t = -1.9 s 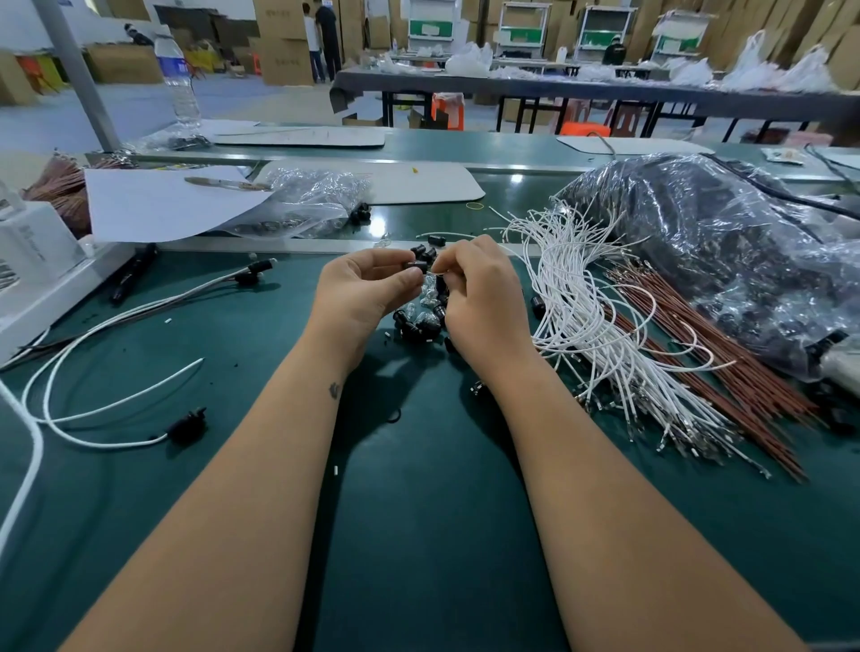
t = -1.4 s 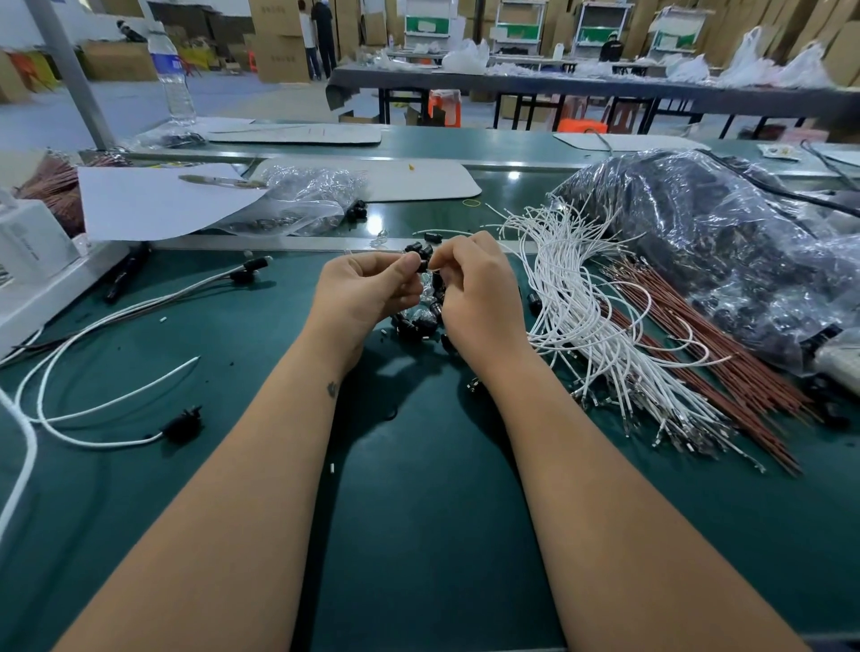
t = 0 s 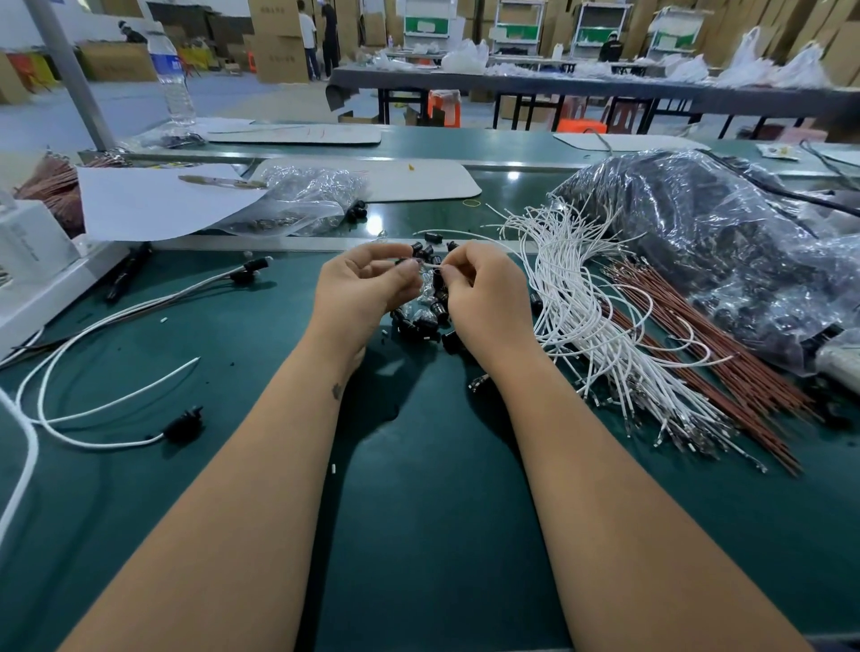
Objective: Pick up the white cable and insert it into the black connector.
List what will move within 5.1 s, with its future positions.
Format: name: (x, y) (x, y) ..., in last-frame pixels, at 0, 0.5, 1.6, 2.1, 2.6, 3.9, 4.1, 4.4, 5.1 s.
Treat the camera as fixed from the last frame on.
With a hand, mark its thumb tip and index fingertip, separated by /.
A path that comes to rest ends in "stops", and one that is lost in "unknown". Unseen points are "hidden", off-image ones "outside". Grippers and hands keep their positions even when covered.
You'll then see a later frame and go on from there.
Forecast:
left hand: (414, 268)/(412, 254) (412, 272)/(409, 250) (418, 277)/(413, 252) (422, 283)/(423, 268) (421, 278)/(422, 252) (428, 259)/(418, 249) (413, 260)/(415, 253) (407, 272)/(415, 270) (377, 270)/(379, 294)

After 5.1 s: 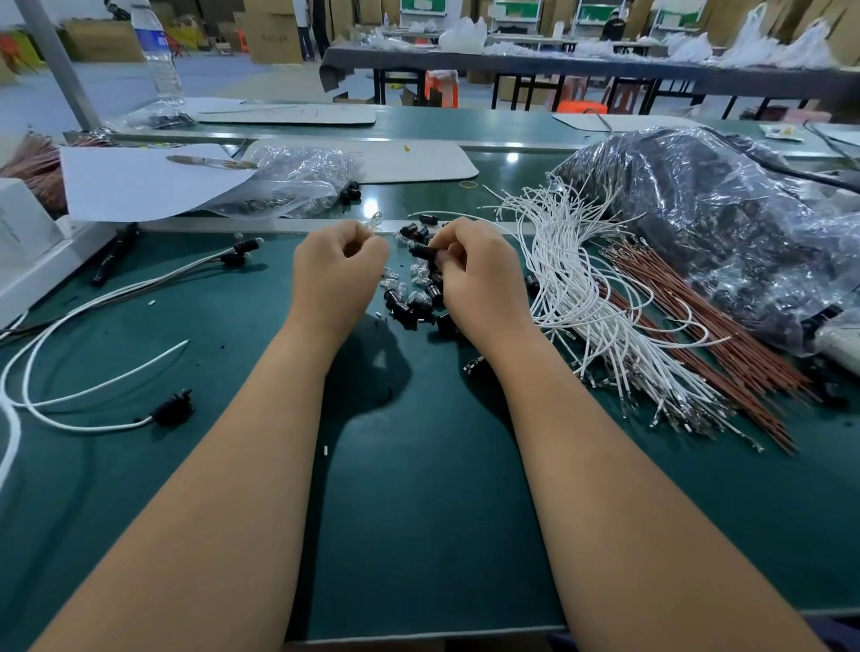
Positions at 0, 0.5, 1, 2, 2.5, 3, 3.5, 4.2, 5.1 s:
small black connector: hidden hidden hidden hidden hidden hidden hidden (417, 300) (417, 223)
left hand: (370, 250)/(373, 275) (412, 247)/(417, 241) (415, 252)/(410, 237) (416, 256)/(411, 248) (421, 262)/(420, 252) (396, 239)/(392, 234) (407, 259)/(413, 247) (437, 315)/(446, 297) (408, 236)/(414, 220)
right hand: (449, 255)/(432, 250) (430, 255)/(425, 252) (431, 247)/(430, 253) (434, 256)/(430, 258) (439, 255)/(433, 265) (462, 231)/(456, 242) (492, 223)/(487, 233) (473, 231)/(470, 231) (445, 233)/(432, 221)

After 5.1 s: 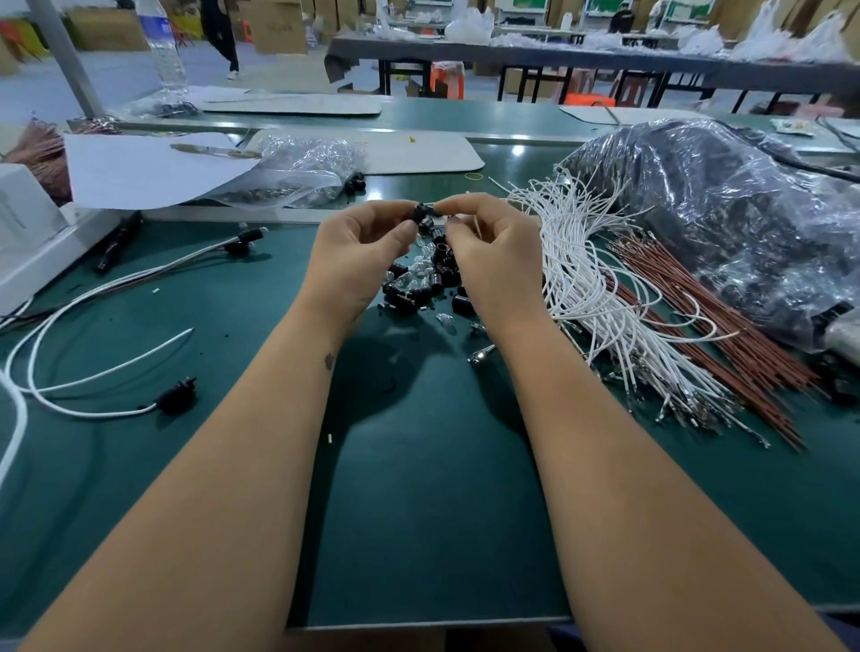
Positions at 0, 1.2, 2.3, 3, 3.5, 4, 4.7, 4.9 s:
small black connector: (422, 214) (396, 206) (427, 224) (429, 231) (432, 237) (437, 254) stops
left hand: (413, 227)/(419, 211) (399, 215)/(405, 194) (418, 230)/(420, 215) (423, 242)/(423, 220) (425, 248)/(423, 231) (429, 265)/(431, 249) stops
right hand: (451, 224)/(437, 212) (467, 230)/(465, 212) (441, 236)/(432, 233) (447, 236)/(435, 232) (448, 230)/(443, 244) (447, 234)/(442, 256) (445, 250)/(440, 257) (441, 254)/(440, 263)

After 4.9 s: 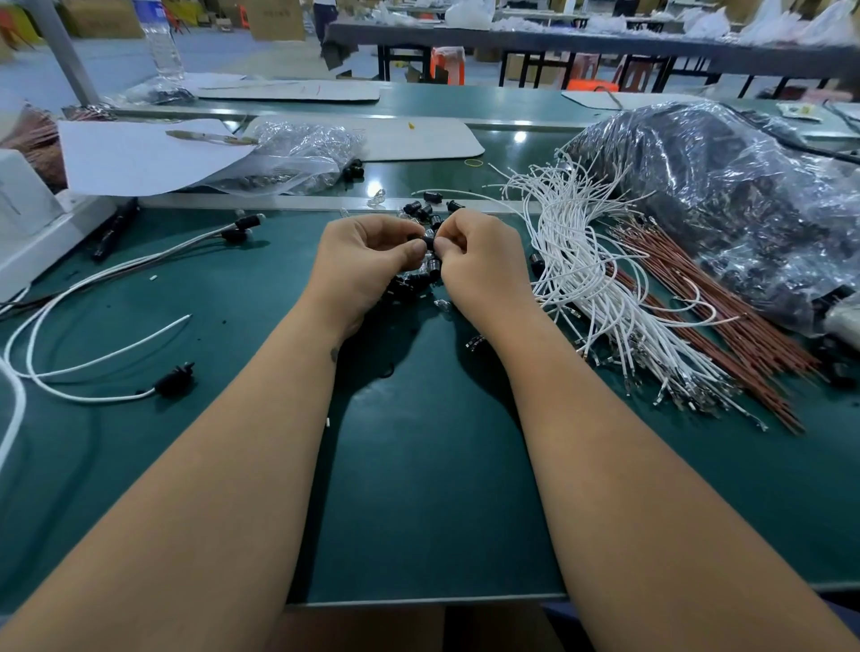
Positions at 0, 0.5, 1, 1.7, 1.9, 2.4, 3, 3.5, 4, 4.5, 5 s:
small black connector: (429, 239) (419, 238) (431, 247) (427, 227) (426, 229) (422, 215) (420, 216) (426, 224) (426, 224) (398, 226) (420, 240)
left hand: (421, 250)/(423, 236) (413, 246)/(409, 229) (423, 256)/(422, 241) (414, 233)/(414, 226) (417, 236)/(417, 232) (433, 237)/(427, 208) (416, 225)/(415, 210) (416, 230)/(418, 220) (414, 224)/(418, 228) (389, 223)/(393, 225) (412, 242)/(430, 231)
right hand: (439, 239)/(438, 249) (442, 239)/(438, 241) (444, 234)/(439, 246) (439, 230)/(439, 229) (437, 234)/(434, 231) (442, 230)/(436, 227) (435, 224)/(430, 225) (440, 228)/(436, 231) (446, 235)/(439, 236) (468, 231)/(456, 229) (460, 213)/(455, 212)

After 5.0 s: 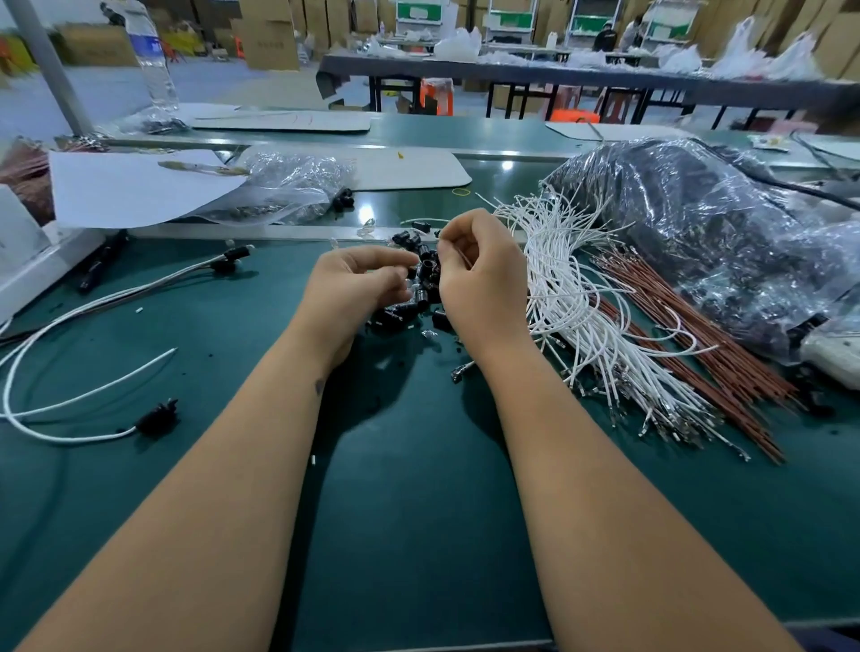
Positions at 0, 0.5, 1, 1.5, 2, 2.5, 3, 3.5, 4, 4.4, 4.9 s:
small black connector: (408, 272) (406, 262) (405, 272) (396, 271) (402, 272) (402, 272) (406, 265) (404, 262) (386, 243) (347, 211) (358, 227)
left hand: (400, 273)/(418, 263) (404, 257)/(403, 263) (413, 266)/(404, 280) (392, 277)/(409, 261) (392, 274)/(408, 264) (393, 273)/(407, 263) (395, 268)/(410, 257) (394, 264)/(407, 251) (373, 240)/(383, 239) (327, 207)/(337, 215) (341, 209)/(362, 233)
right hand: (447, 246)/(442, 244) (434, 268)/(425, 266) (496, 236)/(482, 236) (530, 250)/(508, 241) (477, 312)/(494, 308) (459, 285)/(464, 260) (573, 234)/(555, 215) (493, 241)/(479, 224) (510, 237)/(500, 239) (469, 232)/(457, 231) (406, 232)/(410, 272)

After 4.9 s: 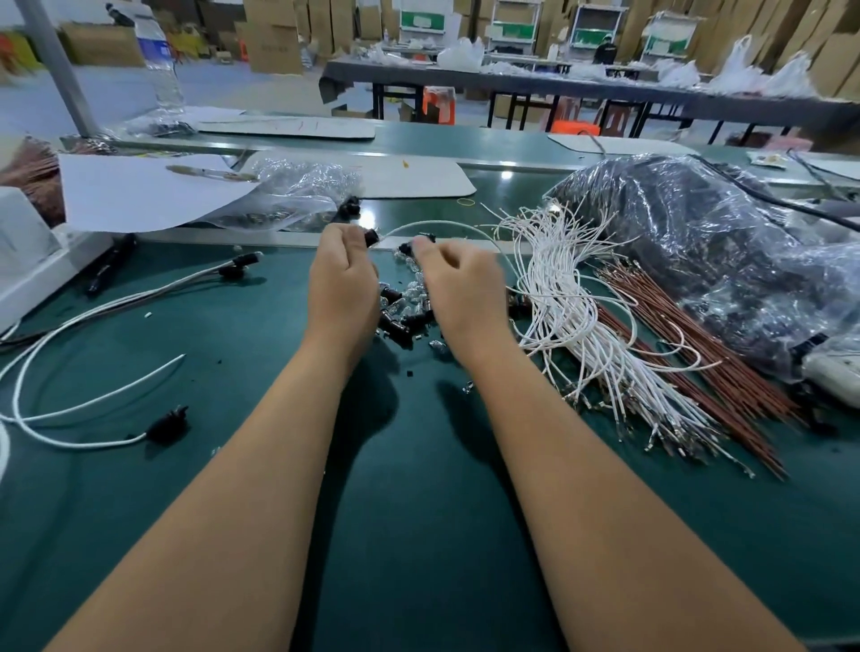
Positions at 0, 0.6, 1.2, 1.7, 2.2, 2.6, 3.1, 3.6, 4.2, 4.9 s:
small black connector: (370, 238) (405, 249) (417, 253) (423, 255) (417, 251) (426, 259) (429, 260) (511, 245) (459, 250) (430, 257)
white cable: (464, 227) (472, 232) (474, 236) (480, 237) (480, 238) (478, 239) (464, 226) (411, 257) (389, 256) (295, 326)
left hand: (353, 220)/(373, 244) (388, 234)/(396, 246) (412, 263)/(410, 246) (412, 269)/(404, 230) (409, 263)/(405, 244) (414, 266)/(414, 250) (428, 279)/(421, 249) (307, 269)/(333, 253) (367, 261)/(380, 277) (418, 260)/(425, 234)
right hand: (416, 244)/(419, 284) (449, 241)/(456, 241) (452, 244)/(460, 242) (450, 246)/(463, 247) (440, 251)/(455, 251) (435, 255)/(450, 256) (430, 243)/(417, 255) (511, 233)/(506, 237) (460, 238)/(457, 244) (434, 258)/(450, 237)

